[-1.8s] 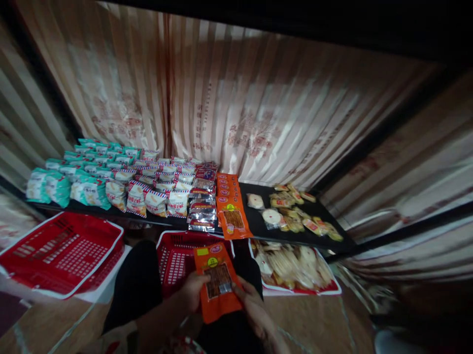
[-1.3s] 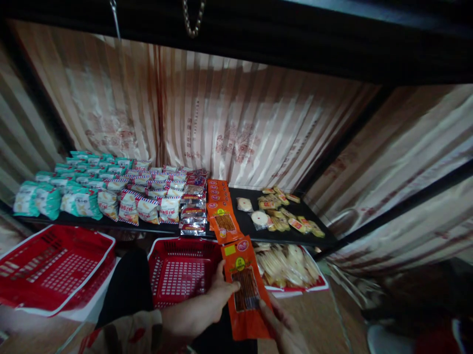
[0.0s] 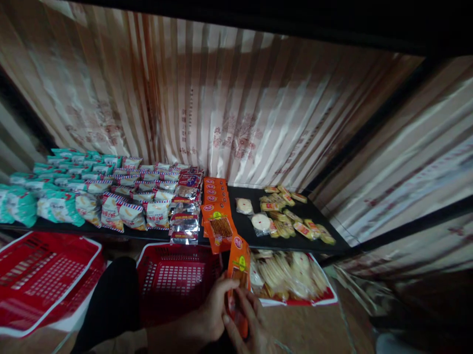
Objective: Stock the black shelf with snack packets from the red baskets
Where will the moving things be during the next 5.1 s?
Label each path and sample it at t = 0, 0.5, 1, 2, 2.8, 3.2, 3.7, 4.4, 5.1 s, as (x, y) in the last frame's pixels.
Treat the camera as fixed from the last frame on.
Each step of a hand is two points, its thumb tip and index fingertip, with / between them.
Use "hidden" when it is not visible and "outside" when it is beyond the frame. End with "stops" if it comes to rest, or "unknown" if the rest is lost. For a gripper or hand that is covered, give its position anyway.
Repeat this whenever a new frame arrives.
orange snack stick packet: (238, 283) (238, 274) (224, 248) (222, 239) (230, 241) (226, 235) (225, 234) stops
left hand: (238, 280)/(244, 276) (230, 263)/(243, 265) (221, 254)/(220, 250) (214, 240)/(215, 240) unknown
right hand: (229, 314)/(234, 290) (259, 277)/(257, 271) (237, 238)/(238, 241) (235, 232)/(235, 235) (242, 234)/(241, 237) (239, 228)/(238, 231) (237, 229)/(238, 226) (232, 220)/(232, 215) (229, 212)/(228, 207)

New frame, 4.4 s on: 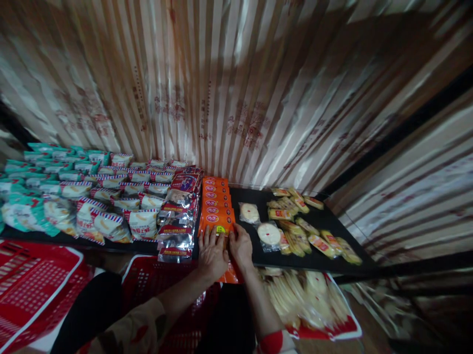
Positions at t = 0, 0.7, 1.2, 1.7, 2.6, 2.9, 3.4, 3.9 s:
left hand: (225, 252)/(224, 233) (227, 249)/(222, 231) (228, 250)/(222, 229) (229, 249)/(222, 229) (224, 241)/(221, 230) (225, 246)/(221, 230) stops
right hand: (233, 231)/(233, 224) (230, 220)/(230, 214) (230, 209)/(233, 203) (228, 203)/(230, 197) (204, 199)/(207, 191) (204, 197)/(207, 191) (232, 206)/(231, 200) (237, 219)/(235, 214)

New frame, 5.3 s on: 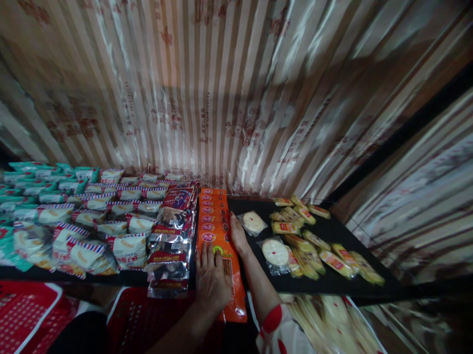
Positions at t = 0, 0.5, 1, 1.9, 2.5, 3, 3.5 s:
left hand: (227, 268)/(220, 250) (230, 239)/(224, 224) (224, 237)/(219, 223) (221, 235)/(217, 221) (234, 264)/(227, 244) (235, 265)/(227, 244) (233, 260)/(227, 242)

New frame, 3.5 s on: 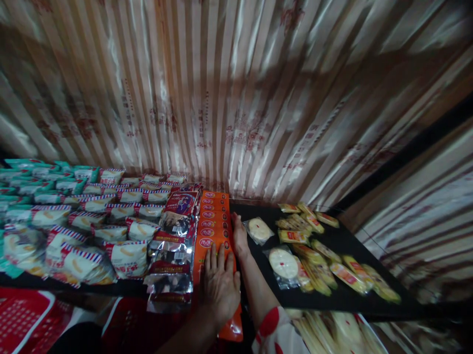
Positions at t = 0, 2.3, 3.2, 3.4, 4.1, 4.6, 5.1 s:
left hand: (239, 271)/(231, 251) (232, 265)/(228, 251) (223, 281)/(218, 249) (224, 276)/(220, 249) (230, 265)/(226, 244) (231, 267)/(226, 245) (232, 276)/(228, 251)
right hand: (239, 216)/(233, 213) (227, 198)/(225, 195) (204, 211)/(201, 201) (204, 210)/(201, 201) (236, 213)/(234, 210) (234, 210)/(231, 209) (244, 218)/(237, 211)

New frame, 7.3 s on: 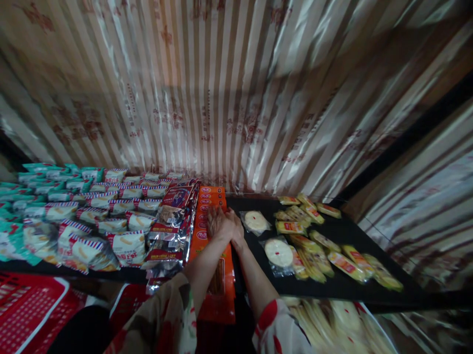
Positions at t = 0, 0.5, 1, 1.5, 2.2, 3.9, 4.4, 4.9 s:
left hand: (225, 213)/(220, 207) (217, 214)/(207, 209) (220, 209)/(212, 203) (217, 208)/(208, 203) (216, 208)/(207, 203) (223, 233)/(219, 218) (220, 219)/(209, 212) (220, 222)/(210, 210)
right hand: (226, 213)/(224, 209) (233, 209)/(227, 207) (235, 209)/(229, 207) (232, 208)/(228, 207) (232, 208)/(226, 207) (236, 207)/(233, 204) unknown

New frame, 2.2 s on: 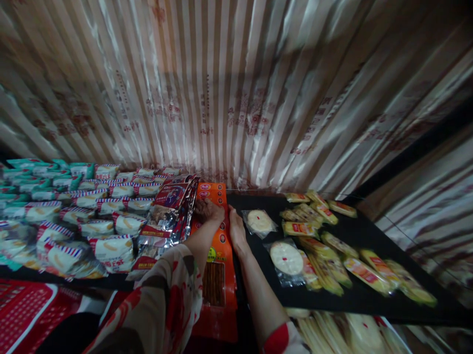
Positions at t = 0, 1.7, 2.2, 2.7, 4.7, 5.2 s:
left hand: (216, 207)/(206, 201) (222, 235)/(219, 219) (219, 219)/(207, 211) (219, 223)/(209, 209) outside outside

